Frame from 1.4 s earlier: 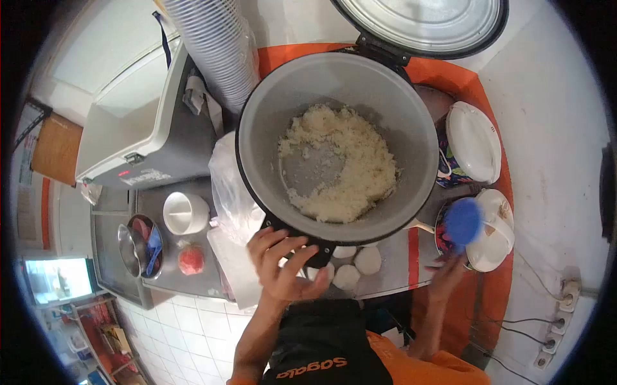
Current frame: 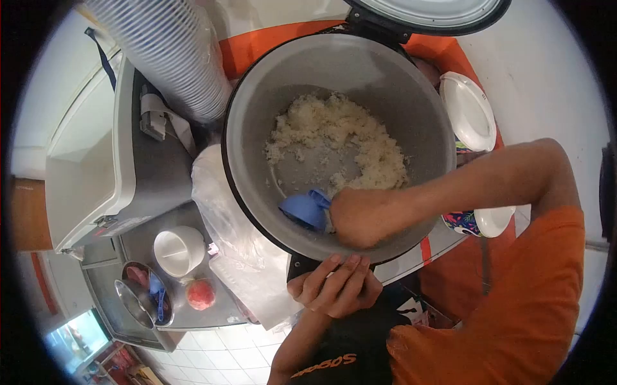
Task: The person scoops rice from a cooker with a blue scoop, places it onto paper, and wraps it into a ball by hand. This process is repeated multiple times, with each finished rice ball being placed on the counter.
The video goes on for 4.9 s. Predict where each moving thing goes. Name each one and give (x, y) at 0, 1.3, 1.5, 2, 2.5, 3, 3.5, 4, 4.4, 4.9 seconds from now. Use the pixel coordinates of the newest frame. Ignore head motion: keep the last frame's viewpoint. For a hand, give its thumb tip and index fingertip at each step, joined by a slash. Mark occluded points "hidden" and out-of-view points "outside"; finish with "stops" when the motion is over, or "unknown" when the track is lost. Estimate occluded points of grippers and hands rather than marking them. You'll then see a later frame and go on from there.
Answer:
blue scoop: (305, 210) (337, 306) (287, 320) (264, 278) (301, 291) (419, 213) stops
white wrapping paper: (260, 279) (260, 279) (260, 279) (260, 279) (260, 279) (269, 292) (264, 300) (262, 284) (262, 275) (262, 274)
portion of rice: hidden (330, 317) (281, 327) (272, 308) (266, 292) (266, 292) (266, 292) hidden hidden hidden
left hand: (359, 274)/(365, 262) (290, 318)/(264, 319) (276, 307)/(246, 294) (285, 304)/(239, 293) (288, 315)/(250, 308) (289, 326)/(288, 317) (270, 322)/(265, 318) (244, 306)/(235, 301) (283, 299)/(270, 287) (286, 299)/(268, 289)
right hand: (357, 239)/(359, 226) (378, 338)/(365, 338) (317, 333)/(319, 329) (266, 294)/(285, 277) (311, 305)/(320, 293) (418, 229)/(425, 228) (298, 308)/(288, 297) (283, 273)/(283, 264) (293, 275)/(294, 258) (271, 254)/(266, 241)

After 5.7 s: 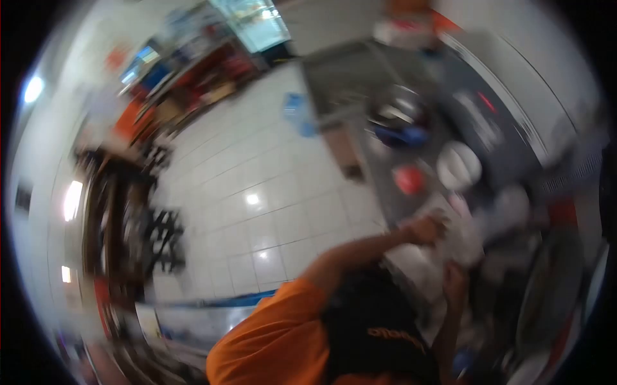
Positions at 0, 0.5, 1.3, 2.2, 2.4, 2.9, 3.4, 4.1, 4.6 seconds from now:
blue scoop: (463, 362) (463, 362) (463, 362) (465, 360) (460, 358) outside (545, 288) (529, 285) (498, 277)
white wrapping paper: (448, 236) (434, 250) (434, 248) (452, 309) (460, 307) hidden hidden hidden hidden
left hand: (432, 247)/(445, 237) (418, 244)/(425, 243) (423, 244)/(425, 238) (450, 316)/(465, 298) (458, 315)/(469, 298) (461, 313)/(475, 301) (469, 321)/(475, 313) (519, 303)/(520, 301) (521, 304)/(522, 301)
right hand: (448, 270)/(447, 266) (440, 272)/(442, 266) (440, 264)/(444, 262) (460, 359)/(466, 367) (452, 366)/(456, 376) outside (550, 308)/(553, 308) (536, 309)/(540, 306) (508, 306)/(513, 299)

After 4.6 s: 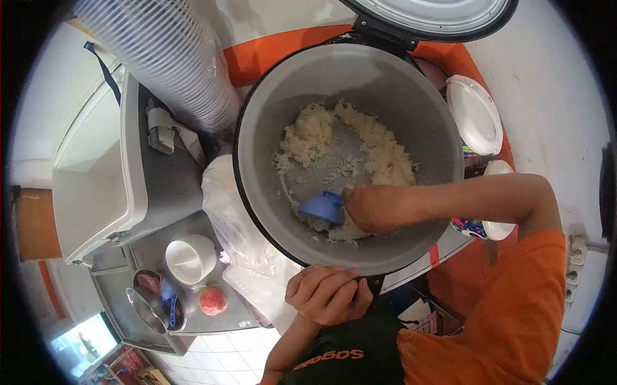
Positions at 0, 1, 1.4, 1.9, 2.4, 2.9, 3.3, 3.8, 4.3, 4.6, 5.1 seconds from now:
blue scoop: (322, 208) (314, 223) (327, 184) (321, 201) (399, 377) (327, 334) (280, 290) (282, 291) (430, 222) (426, 232) (426, 231)
white wrapping paper: (260, 284) (260, 284) (260, 284) (260, 284) (260, 284) (260, 284) (260, 284) (260, 284) (278, 296) (277, 306) (272, 292)
portion of rice: hidden hidden (316, 191) (307, 209) outside (316, 361) (301, 335) (288, 311) (279, 292) (279, 292) hidden
left hand: (358, 283)/(354, 281) (354, 283)/(351, 287) (354, 282)/(350, 289) (356, 284)/(350, 285) (271, 317)/(269, 313) (291, 307)/(258, 297) (295, 312)/(250, 303) (293, 316)/(255, 305) (297, 325)/(295, 317) (286, 327)/(275, 317) (261, 311)/(248, 301)
right hand: (365, 222)/(357, 205) (370, 250)/(366, 229) (367, 189)/(375, 186) (370, 222)/(376, 219) outside (358, 360)/(356, 358) (285, 306)/(300, 291) (291, 312)/(308, 300) (429, 246)/(433, 246) (402, 262)/(413, 248) (289, 284)/(288, 275)

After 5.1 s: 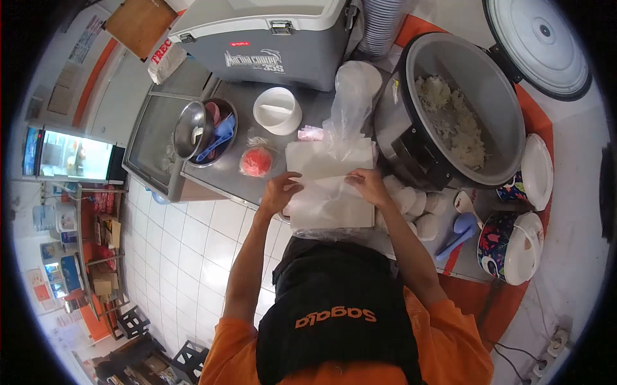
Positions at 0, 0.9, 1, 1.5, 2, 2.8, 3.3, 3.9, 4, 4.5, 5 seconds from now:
white wrapping paper: (329, 175) (329, 174) (329, 173) (330, 174) (330, 173) (329, 171) (331, 179) (326, 181) (326, 179) (347, 192) (408, 229)
left hand: (302, 188)/(298, 173) (313, 185)/(312, 169) (327, 204)/(332, 187) (332, 209)/(330, 191) (335, 205)/(335, 186) (333, 195)/(335, 183) (313, 184)/(317, 176) (306, 196)/(309, 187) (307, 187)/(309, 179) (329, 176)/(349, 187) (398, 248)/(394, 224)
right hand: (346, 180)/(348, 176) (348, 176)/(350, 174) (348, 177)/(350, 174) (348, 176)/(350, 174) (369, 187)/(375, 180) (349, 156)/(360, 147) (354, 191)/(353, 188) (348, 186)/(348, 183) (347, 179)/(346, 174) (357, 207)/(356, 199) (406, 242)/(407, 229)

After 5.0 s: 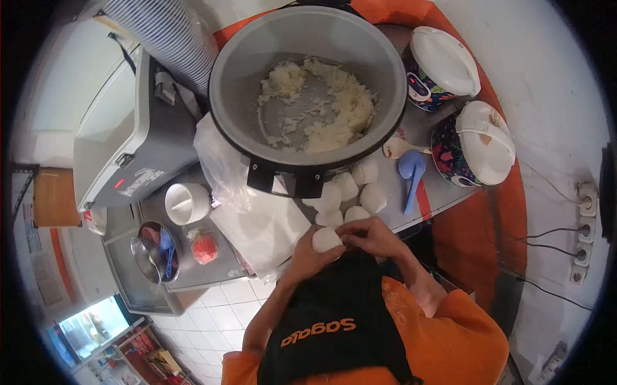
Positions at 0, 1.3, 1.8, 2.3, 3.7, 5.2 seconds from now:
blue scoop: (412, 167) (438, 158) (291, 62) (271, 115) (292, 135) (280, 115)
portion of rice: hidden hidden hidden hidden (279, 138) (264, 109)
left hand: (340, 252)/(326, 231) (297, 167)/(286, 158) (292, 160)/(285, 161) (293, 162)/(285, 165) (289, 165)/(285, 166) (294, 166)/(287, 167)
right hand: (343, 243)/(338, 229) (431, 183)/(434, 178) (319, 61)/(317, 53) (301, 104)/(309, 101) (333, 140)/(331, 132) (312, 113)/(329, 117)

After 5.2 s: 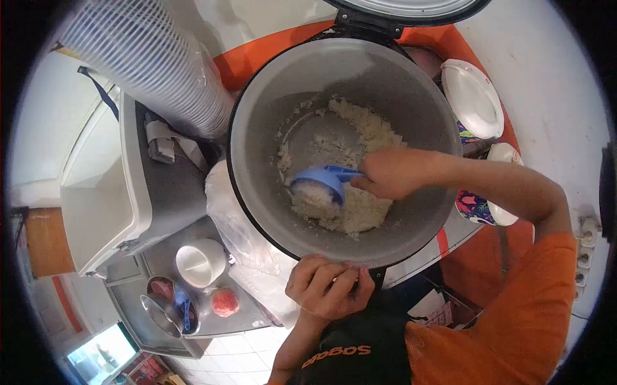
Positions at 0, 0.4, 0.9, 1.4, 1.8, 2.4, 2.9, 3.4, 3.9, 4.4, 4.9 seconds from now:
blue scoop: (319, 186) (318, 210) (356, 323) (283, 294) (292, 291) (424, 218) (419, 236) stops
white wrapping paper: (265, 282) (265, 282) (265, 282) (265, 282) (265, 282) (288, 300) (284, 311) (282, 298) (280, 301) (278, 292) (282, 304)
portion of rice: (313, 197) (310, 223) (335, 382) (308, 350) (297, 334) (287, 320) (287, 320) (287, 320) hidden hidden hidden
left hand: (357, 271)/(352, 275) (357, 268)/(353, 273) (282, 315)/(270, 317) (309, 309)/(263, 302) (308, 312)/(269, 303) (306, 324)/(303, 315) (293, 322)/(287, 322) (278, 313)/(271, 309) (302, 313)/(296, 304) (299, 306)/(291, 299) (282, 309)/(279, 305)
right hand: (361, 189)/(376, 188) (363, 224)/(374, 219) (386, 346)/(384, 346) (296, 300)/(305, 285) (307, 301)/(323, 293) (428, 233)/(433, 224) (313, 315)/(306, 306) (306, 295)/(308, 285) (316, 288)/(314, 276) (283, 260)/(281, 245) (308, 296)/(288, 282)

